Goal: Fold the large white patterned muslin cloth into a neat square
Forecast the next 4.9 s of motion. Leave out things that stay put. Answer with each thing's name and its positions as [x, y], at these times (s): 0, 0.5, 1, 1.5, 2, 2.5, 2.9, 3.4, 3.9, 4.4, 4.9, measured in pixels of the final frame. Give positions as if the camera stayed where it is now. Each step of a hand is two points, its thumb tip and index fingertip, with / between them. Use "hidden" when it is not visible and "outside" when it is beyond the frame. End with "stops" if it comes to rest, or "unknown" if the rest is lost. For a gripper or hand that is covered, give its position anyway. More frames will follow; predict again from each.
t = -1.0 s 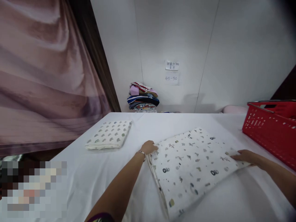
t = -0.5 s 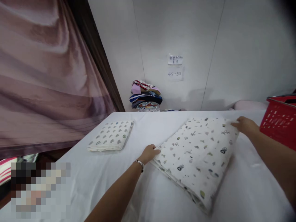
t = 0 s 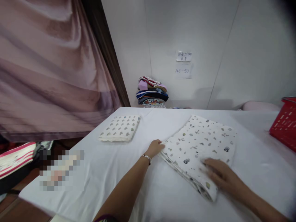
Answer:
white patterned muslin cloth: [200, 150] [203, 158] [203, 159] [203, 157] [205, 157] [204, 158] stops
left hand: [163, 146]/[163, 146] [164, 157]/[165, 155] [175, 171]/[175, 166] [183, 181]/[183, 178] [181, 179]/[181, 179] [181, 180]/[182, 178] [180, 177]/[180, 178] [182, 182]/[180, 185] [181, 181]/[181, 184] [183, 182]/[182, 184] [183, 180]/[185, 180]

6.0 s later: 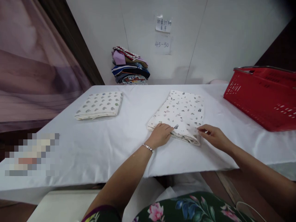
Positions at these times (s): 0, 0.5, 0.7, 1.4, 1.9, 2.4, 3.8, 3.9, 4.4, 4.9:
white patterned muslin cloth: [180, 115] [180, 114] [181, 114] [181, 113] [182, 115] [183, 114] [183, 112] [182, 112] [185, 114] [195, 111]
left hand: [170, 134]/[174, 130] [176, 132]/[178, 132] [176, 130]/[178, 128] [176, 136]/[178, 129] [148, 119]/[147, 124] [153, 123]/[150, 125] [157, 117]/[156, 123] [158, 114]/[158, 120] [172, 121]/[173, 123] [204, 146]/[208, 142]
right hand: [199, 133]/[197, 132] [197, 143]/[194, 136] [196, 143]/[194, 133] [187, 134]/[183, 134] [189, 138]/[186, 139] [184, 136]/[182, 137] [153, 126]/[157, 124] [156, 123]/[159, 121] [200, 93]/[200, 89] [226, 91]/[226, 87]

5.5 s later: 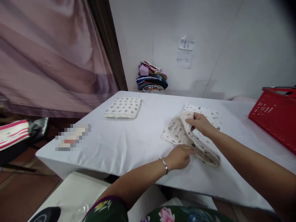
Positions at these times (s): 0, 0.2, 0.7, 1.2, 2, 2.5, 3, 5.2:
white patterned muslin cloth: [197, 131] [198, 127] [196, 127] [195, 127] [195, 126] [194, 132] [192, 128] [195, 97]
left hand: [188, 156]/[198, 155] [165, 141]/[169, 138] [167, 135]/[165, 134] [166, 134]/[165, 131] [163, 134]/[163, 130] [163, 136]/[163, 131] [163, 137]/[163, 131] [134, 78]/[139, 78]
right hand: [186, 121]/[186, 120] [175, 130]/[175, 131] [173, 130]/[176, 133] [171, 135]/[169, 135] [180, 127]/[177, 128] [182, 121]/[177, 120] unknown

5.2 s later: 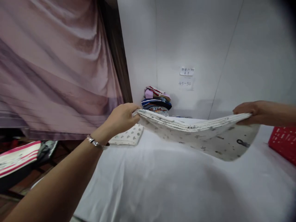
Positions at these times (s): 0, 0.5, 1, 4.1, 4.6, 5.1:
white patterned muslin cloth: [197, 133] [191, 122] [188, 151] [191, 164] [188, 166] [189, 162]
left hand: [135, 115]/[140, 113] [149, 105]/[151, 105] [148, 164]/[153, 164] [148, 169]/[146, 162] [145, 172]/[145, 169] [152, 151]/[147, 146]

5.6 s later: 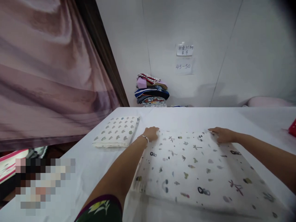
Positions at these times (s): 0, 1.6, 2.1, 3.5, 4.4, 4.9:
white patterned muslin cloth: [191, 165] [195, 154] [196, 164] [197, 164] [189, 158] [186, 156]
left hand: [155, 137]/[159, 129] [144, 157]/[149, 158] [138, 173]/[147, 168] [175, 175]/[178, 173] [240, 202]/[239, 202] [242, 196]/[245, 197]

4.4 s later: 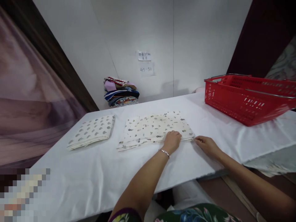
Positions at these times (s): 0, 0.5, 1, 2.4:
left hand: [180, 138]/[181, 139] [181, 136]/[183, 136] [179, 137]/[182, 137] [183, 136]/[187, 136]
right hand: [195, 140]/[194, 142] [191, 139]/[191, 141] [193, 138]/[192, 140] [190, 136]/[192, 136]

